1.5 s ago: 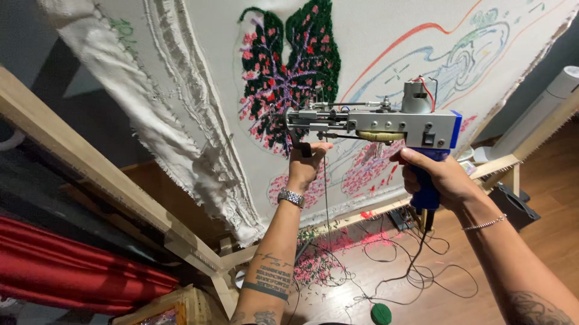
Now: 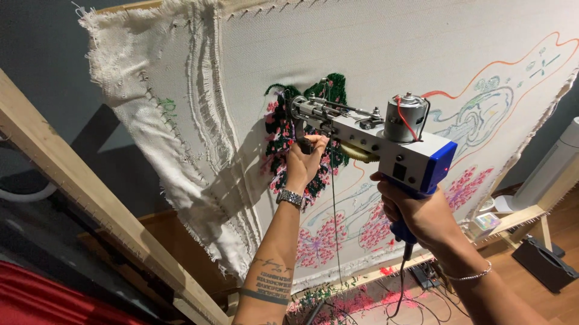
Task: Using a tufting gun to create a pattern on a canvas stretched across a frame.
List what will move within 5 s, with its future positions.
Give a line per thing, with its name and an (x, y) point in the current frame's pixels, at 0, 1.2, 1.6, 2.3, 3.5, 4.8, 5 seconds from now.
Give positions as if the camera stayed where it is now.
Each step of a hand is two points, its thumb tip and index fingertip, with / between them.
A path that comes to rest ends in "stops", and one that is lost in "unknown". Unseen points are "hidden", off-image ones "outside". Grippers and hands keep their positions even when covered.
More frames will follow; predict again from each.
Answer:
silver and blue tufting gun: (385, 152) (363, 141) (365, 135) (402, 129) (412, 144) (368, 138) (368, 134)
left hand: (325, 137)/(323, 144) (314, 124)/(315, 132) (315, 118)/(315, 119) (329, 120)/(337, 123) (342, 156)/(344, 158) (325, 132)/(322, 137) (324, 130)/(317, 126)
right hand: (380, 186)/(376, 181) (357, 171)/(359, 173) (361, 168)/(360, 165) (400, 168)/(393, 159) (414, 189)/(404, 177) (368, 176)/(367, 173) (368, 175)/(366, 173)

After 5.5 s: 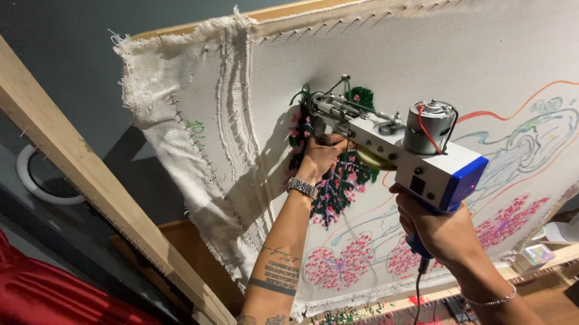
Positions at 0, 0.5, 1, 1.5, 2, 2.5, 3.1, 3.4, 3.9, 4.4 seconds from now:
silver and blue tufting gun: (404, 153) (426, 157) (478, 163) (456, 170) (431, 159) (394, 159) (401, 155) (411, 156) (440, 154) (483, 166)
left hand: (349, 141)/(348, 146) (355, 145)/(360, 147) (379, 161)/(385, 161) (376, 180)/(379, 179) (366, 169)/(367, 168) (350, 151)/(340, 160) (348, 144)/(346, 151) (352, 141)/(352, 137) (363, 153)/(370, 151) (383, 164)/(387, 164)
right hand: (398, 200)/(396, 197) (422, 201)/(415, 191) (479, 215)/(461, 199) (462, 222)/(449, 208) (435, 207)/(424, 196) (397, 205)/(393, 200) (400, 198)/(398, 195) (404, 197)/(402, 192) (438, 204)/(430, 191) (480, 224)/(464, 203)

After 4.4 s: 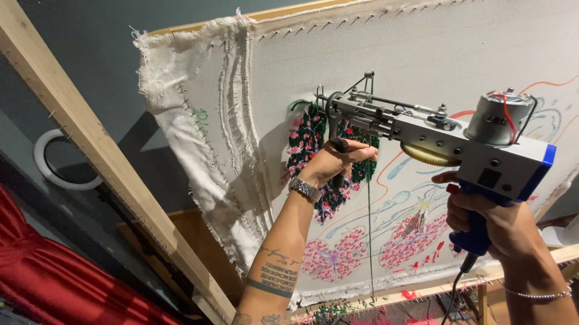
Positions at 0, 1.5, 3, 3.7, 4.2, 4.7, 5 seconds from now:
silver and blue tufting gun: (456, 149) (381, 146) (451, 151) (474, 167) (470, 173) (470, 175) (469, 178)
left hand: (370, 150)/(375, 151) (341, 140)/(340, 139) (367, 151)/(373, 155) (322, 123)/(316, 116) (307, 95)/(305, 89) (303, 94)/(301, 99) (312, 103)/(306, 84)
right hand: (452, 199)/(440, 182) (378, 187)/(377, 182) (447, 198)/(433, 188) (469, 214)/(449, 198) (466, 223)/(451, 209) (464, 228)/(446, 208) (465, 231)/(451, 212)

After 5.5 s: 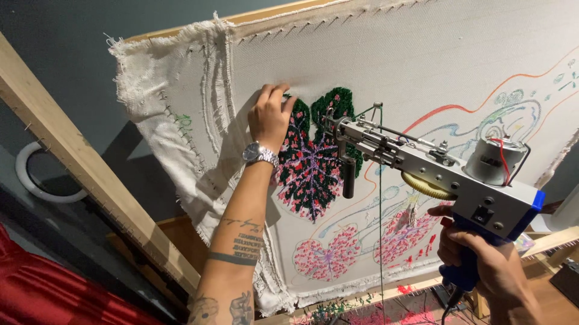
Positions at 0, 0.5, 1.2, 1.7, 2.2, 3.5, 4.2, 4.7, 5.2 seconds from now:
silver and blue tufting gun: (454, 182) (455, 195) (458, 201) (461, 207) (458, 208) (430, 199) (423, 188) (402, 161) (382, 149)
left hand: (295, 96)/(287, 88) (315, 137)/(301, 105) (310, 117)/(303, 111) (308, 120)/(305, 120) (311, 112)/(305, 111) (363, 191)/(360, 196) (359, 182)/(355, 185) (341, 154)/(342, 155) (332, 146)/(335, 146)
right hand: (452, 233)/(434, 214) (452, 246)/(438, 229) (456, 253)/(445, 236) (461, 259)/(453, 247) (459, 263)/(444, 246) (442, 247)/(432, 243) (434, 239)/(422, 231) (400, 206)/(389, 198) (379, 192)/(371, 186)

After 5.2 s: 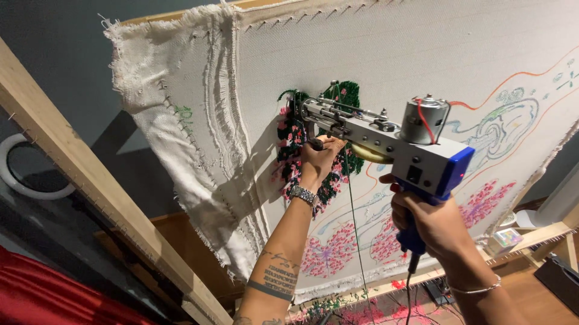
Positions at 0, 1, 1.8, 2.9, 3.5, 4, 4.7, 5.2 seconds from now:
silver and blue tufting gun: (394, 146) (366, 146) (397, 140) (436, 148) (407, 138) (381, 138) (391, 134) (410, 133)
left hand: (339, 141)/(341, 142) (324, 129)/(320, 137) (335, 127)/(333, 136) (365, 155)/(369, 158) (352, 148)/(355, 150) (337, 135)/(339, 139) (339, 128)/(336, 135) (347, 131)/(349, 135)
right hand: (395, 191)/(385, 184) (368, 181)/(367, 174) (394, 182)/(389, 173) (437, 196)/(425, 184) (412, 187)/(403, 173) (384, 182)/(377, 174) (390, 178)/(385, 173) (411, 182)/(400, 166)

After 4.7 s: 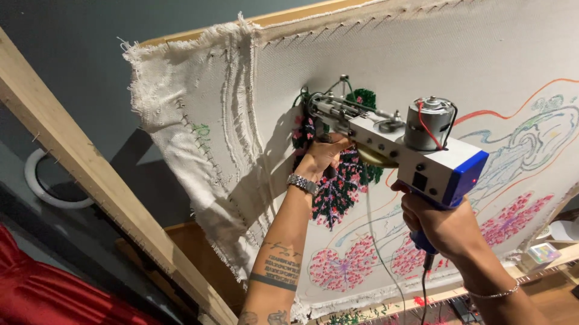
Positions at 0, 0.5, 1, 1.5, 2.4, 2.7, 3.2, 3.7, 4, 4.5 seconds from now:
silver and blue tufting gun: (404, 150) (425, 150) (469, 162) (453, 163) (399, 149) (404, 148) (412, 147) (440, 153) (467, 162) (453, 163)
left hand: (350, 142)/(346, 149) (357, 147)/(360, 150) (382, 163)/(388, 166) (379, 181)/(370, 188) (349, 145)/(350, 151) (350, 142)/(355, 146) (350, 137)/(357, 142) (365, 154)/(373, 152) (380, 162)/(388, 161) (377, 174)/(381, 174)
right hand: (402, 199)/(397, 193) (425, 205)/(414, 187) (469, 214)/(455, 196) (457, 214)/(441, 198) (400, 201)/(395, 193) (403, 201)/(398, 193) (411, 202)/(402, 191) (441, 211)/(428, 193) (468, 221)/(451, 196) (459, 225)/(442, 200)

